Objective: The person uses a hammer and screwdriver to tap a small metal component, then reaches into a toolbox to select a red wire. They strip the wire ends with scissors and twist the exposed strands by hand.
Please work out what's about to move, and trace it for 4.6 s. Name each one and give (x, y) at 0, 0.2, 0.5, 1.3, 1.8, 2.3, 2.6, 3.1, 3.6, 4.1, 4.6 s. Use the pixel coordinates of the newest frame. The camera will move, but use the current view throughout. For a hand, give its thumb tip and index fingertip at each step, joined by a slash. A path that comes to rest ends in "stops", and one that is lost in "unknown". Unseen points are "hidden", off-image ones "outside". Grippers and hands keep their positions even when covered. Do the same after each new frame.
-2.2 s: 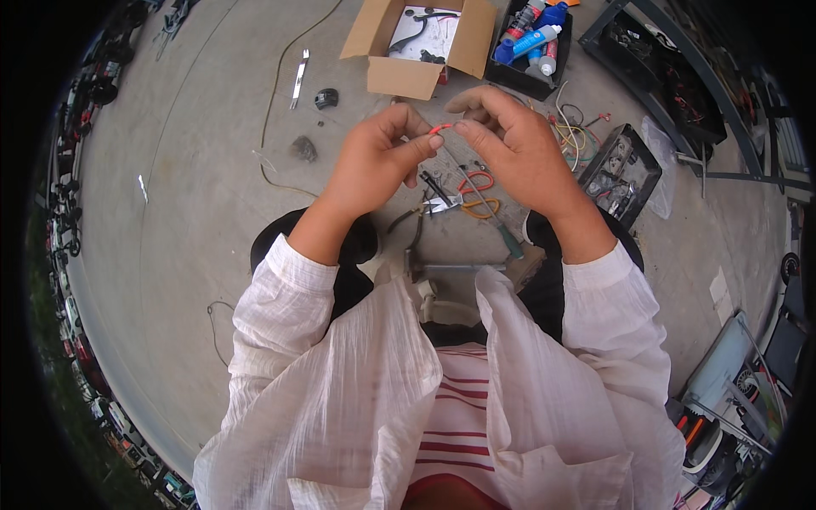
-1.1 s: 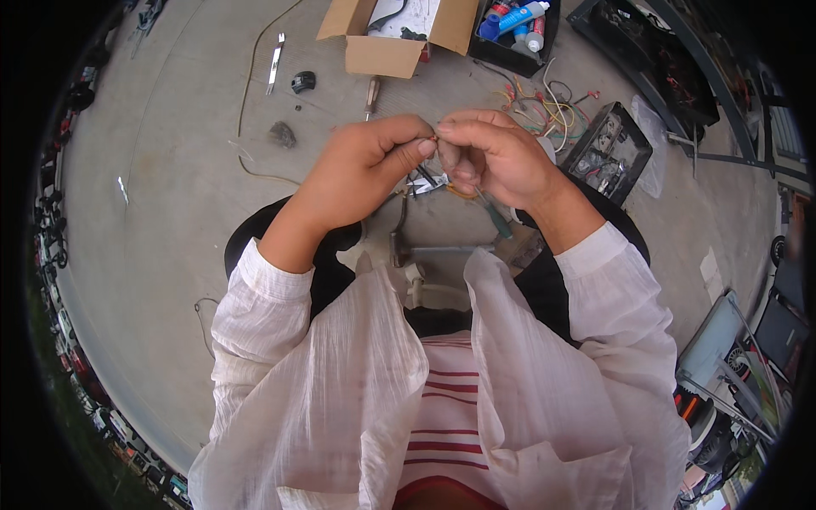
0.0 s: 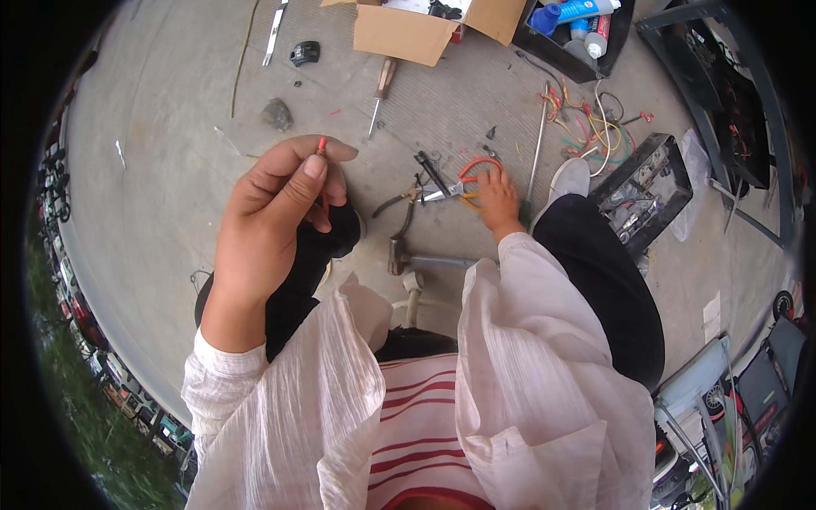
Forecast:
short red wire: (323, 172) (310, 164) (264, 151) (351, 168) (363, 161) (336, 184) (314, 217) (339, 212) (392, 199) (439, 172) (466, 195)
scissors with red and yellow handles: (462, 187) (460, 192) (469, 223) (415, 284) (421, 263) (404, 290) (397, 307) (435, 295) (537, 321) (618, 356) (574, 410)
left hand: (315, 156)/(347, 154) (301, 151)/(334, 147) (255, 146)/(290, 135) (339, 187)/(364, 196) (346, 195)/(356, 166) (389, 244)/(339, 207) (376, 235)/(318, 231) (296, 172)/(366, 173) (339, 174)/(367, 133) (330, 151)/(349, 160) (328, 159)/(372, 149)
right hand: (486, 187)/(485, 181) (474, 185)/(475, 179) (477, 235)/(491, 223) (433, 271)/(484, 205) (419, 268)/(487, 184) (390, 296)/(460, 227) (385, 302)/(445, 249) (396, 261)/(421, 255) (446, 237)/(440, 246) (499, 216)/(508, 215) (491, 245)/(508, 241)

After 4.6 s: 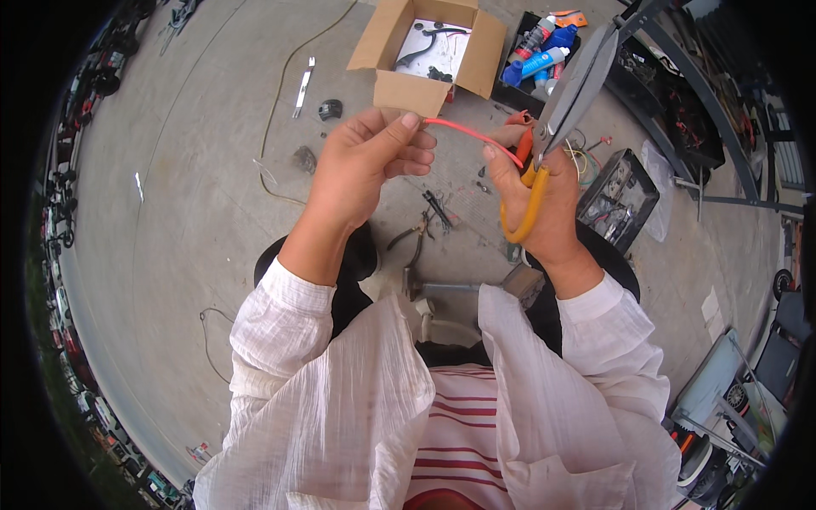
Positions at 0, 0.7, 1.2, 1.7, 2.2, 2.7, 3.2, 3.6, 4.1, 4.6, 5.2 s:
short red wire: (472, 131) (449, 127) (446, 153) (448, 161) (450, 151) (438, 157) (435, 154) (427, 154) (439, 169) (445, 156) (428, 162)
scissors with red and yellow handles: (539, 156) (538, 130) (484, 145) (467, 148) (504, 149) (503, 138) (470, 151) (477, 143) (493, 140) (500, 132) (459, 153)
left hand: (408, 114)/(422, 122) (403, 127)/(407, 121) (427, 157)/(429, 145) (437, 157)/(437, 161) (438, 158)/(443, 146) (422, 132)/(432, 136) (435, 156)/(440, 161) (440, 161)/(434, 153) (433, 171)/(433, 182) (437, 156)/(437, 169) (426, 158)/(439, 176)
right hand: (488, 153)/(495, 149) (483, 144)/(488, 129) (451, 170)/(460, 144) (462, 176)/(468, 148) (459, 159)/(461, 149) (460, 147)/(460, 129) (467, 176)/(470, 137) (455, 158)/(462, 143) (454, 168)/(458, 166) (462, 158)/(463, 162) (455, 170)/(460, 144)

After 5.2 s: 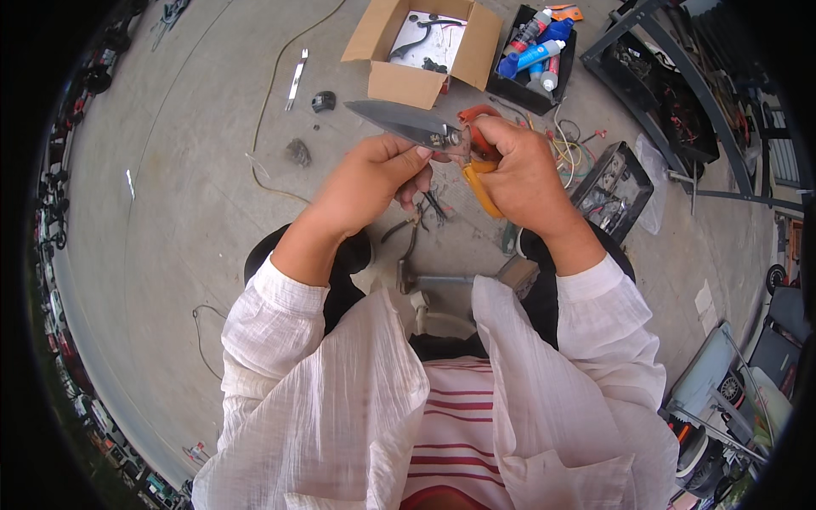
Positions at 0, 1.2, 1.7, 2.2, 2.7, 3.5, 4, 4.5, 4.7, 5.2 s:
short red wire: (427, 152) hidden hidden (413, 100) (459, 86) (426, 86) (416, 98) (407, 101) (404, 103) (404, 114)
scissors with red and yellow handles: (459, 143) (418, 130) (426, 118) (476, 101) (519, 110) (460, 119) (455, 125) (445, 130) (443, 133) (445, 149)
left hand: (426, 147)/(438, 166) (373, 71)/(380, 81) (378, 67)/(384, 70) (387, 36)/(418, 39) (447, 95)/(456, 89) (418, 101)/(421, 95) (400, 104)/(409, 101) (426, 131)/(399, 125) (432, 130)/(391, 134) (432, 136)/(385, 153)
right hand: (455, 159)/(460, 133) (398, 149)/(406, 152) (402, 138)/(415, 141) (444, 104)/(436, 125) (461, 104)/(470, 79) (436, 158)/(471, 121) (428, 166)/(471, 116) (429, 163)/(456, 119) (429, 169)/(446, 138) (421, 177)/(459, 171)

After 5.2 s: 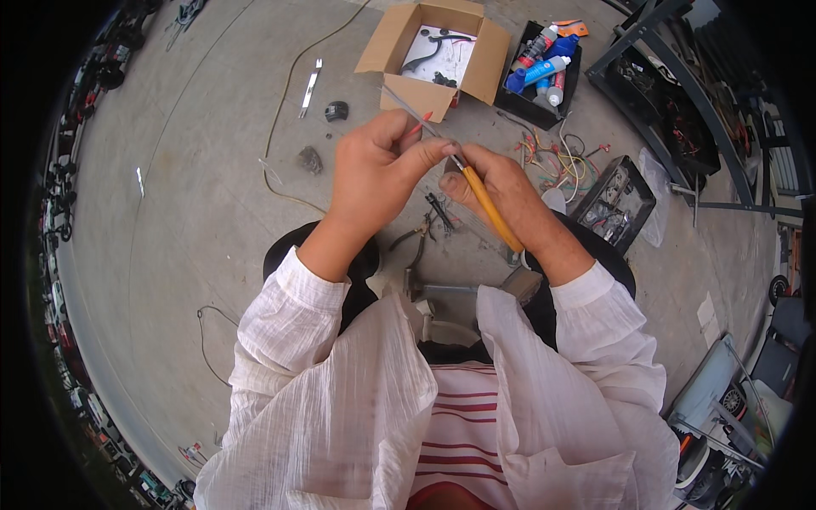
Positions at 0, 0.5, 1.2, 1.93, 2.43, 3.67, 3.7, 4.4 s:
short red wire: (420, 125) (416, 130) (416, 147) (415, 166) (405, 161) (416, 160) (413, 165) (410, 184)
scissors with red and yellow handles: (456, 159) (456, 163) (482, 148) (449, 193) stops
left hand: (444, 146)/(401, 161) (447, 146)/(408, 161) (409, 93)/(425, 99) (419, 115)/(438, 127) (395, 105)/(397, 127) (391, 88)/(412, 90) (388, 90)/(407, 92) (292, 67)/(302, 67)
right hand: (433, 184)/(469, 180) (430, 185)/(460, 189) (455, 162)/(468, 169) (464, 132)/(458, 126) (518, 116)/(511, 103) (422, 171)/(430, 180) (419, 171)/(428, 179) (433, 218)/(447, 229)

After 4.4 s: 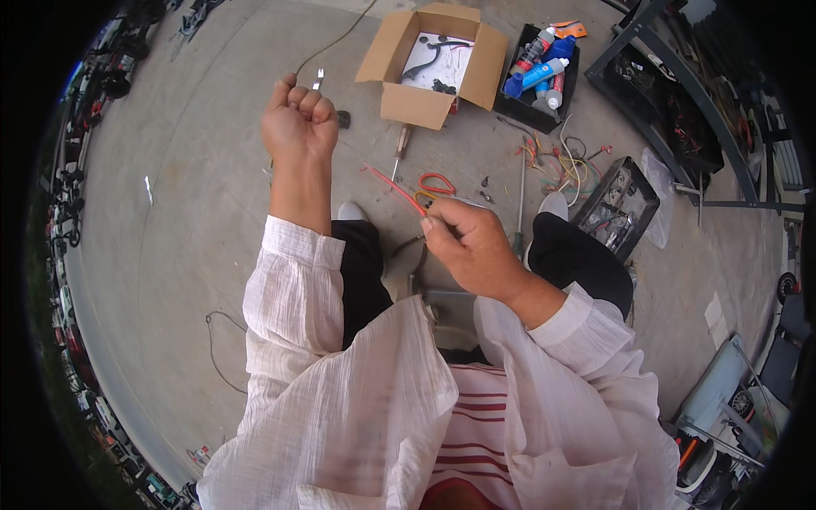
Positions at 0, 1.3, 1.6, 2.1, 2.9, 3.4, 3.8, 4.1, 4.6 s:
short red wire: (402, 194) (439, 179) (438, 189) (399, 144) (400, 138) (407, 150) (391, 145) (367, 151) (379, 147)
thin bare wire strand: hidden hidden hidden hidden (458, 133) (444, 163) (418, 150) hidden hidden
left hand: (290, 82)/(299, 82) (444, 154)/(450, 175) (449, 167)/(452, 187) (388, 113)/(412, 120) (386, 115)/(412, 118) (439, 158)/(449, 159) (405, 149)/(417, 157) (362, 127)/(379, 130) (339, 117)/(356, 116)
right hand: (424, 225)/(439, 236) (476, 121)/(469, 117) (480, 123)/(475, 124) (461, 139)/(459, 136) (467, 139)/(463, 137) (445, 149)/(444, 143) (430, 141)/(426, 138) (400, 172)/(404, 167) (405, 170)/(408, 165)

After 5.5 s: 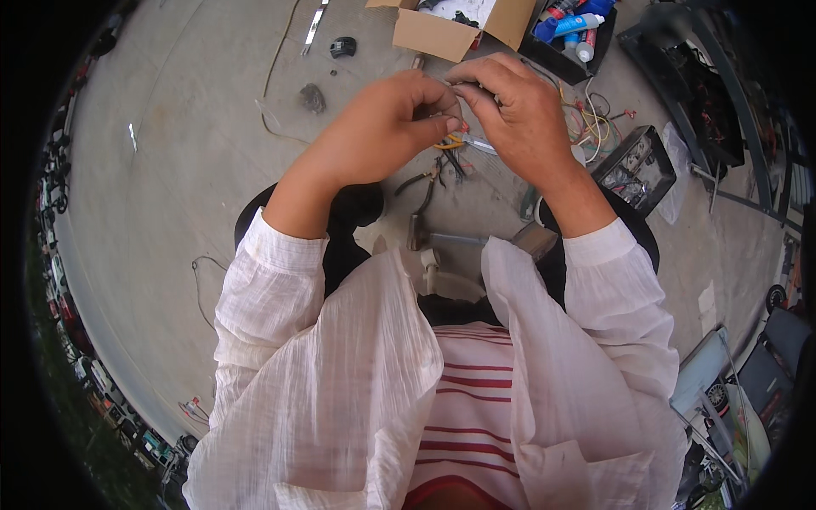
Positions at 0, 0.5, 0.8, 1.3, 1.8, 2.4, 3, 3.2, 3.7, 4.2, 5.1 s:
short red wire: (462, 125) (319, 122) (305, 57) (349, 138) hidden hidden (469, 98) (480, 91) (505, 75) (502, 81) (496, 94)
thin bare wire strand: hidden (316, 59) (316, 69) (391, 65) (475, 73) (494, 78) (515, 83) (522, 86) (522, 114) hidden hidden
left hand: (449, 124)/(448, 117) (312, 69)/(326, 71) (312, 77)/(319, 83) (354, 65)/(365, 71) (468, 68)/(471, 84) (444, 13)/(453, 22) (453, 13)/(468, 23) (515, 93)/(507, 102) (511, 132)/(503, 131) (492, 124)/(501, 112) (499, 145)/(504, 136)
right hand: (467, 88)/(462, 72) (443, 166)/(446, 164) (437, 161)/(443, 163) (436, 104)/(438, 110) (490, 68)/(485, 71) (485, 78)/(482, 91) (482, 105)/(473, 107) (529, 59)/(511, 46) (530, 83)/(518, 66) (530, 95)/(527, 79) (522, 86)/(512, 96)

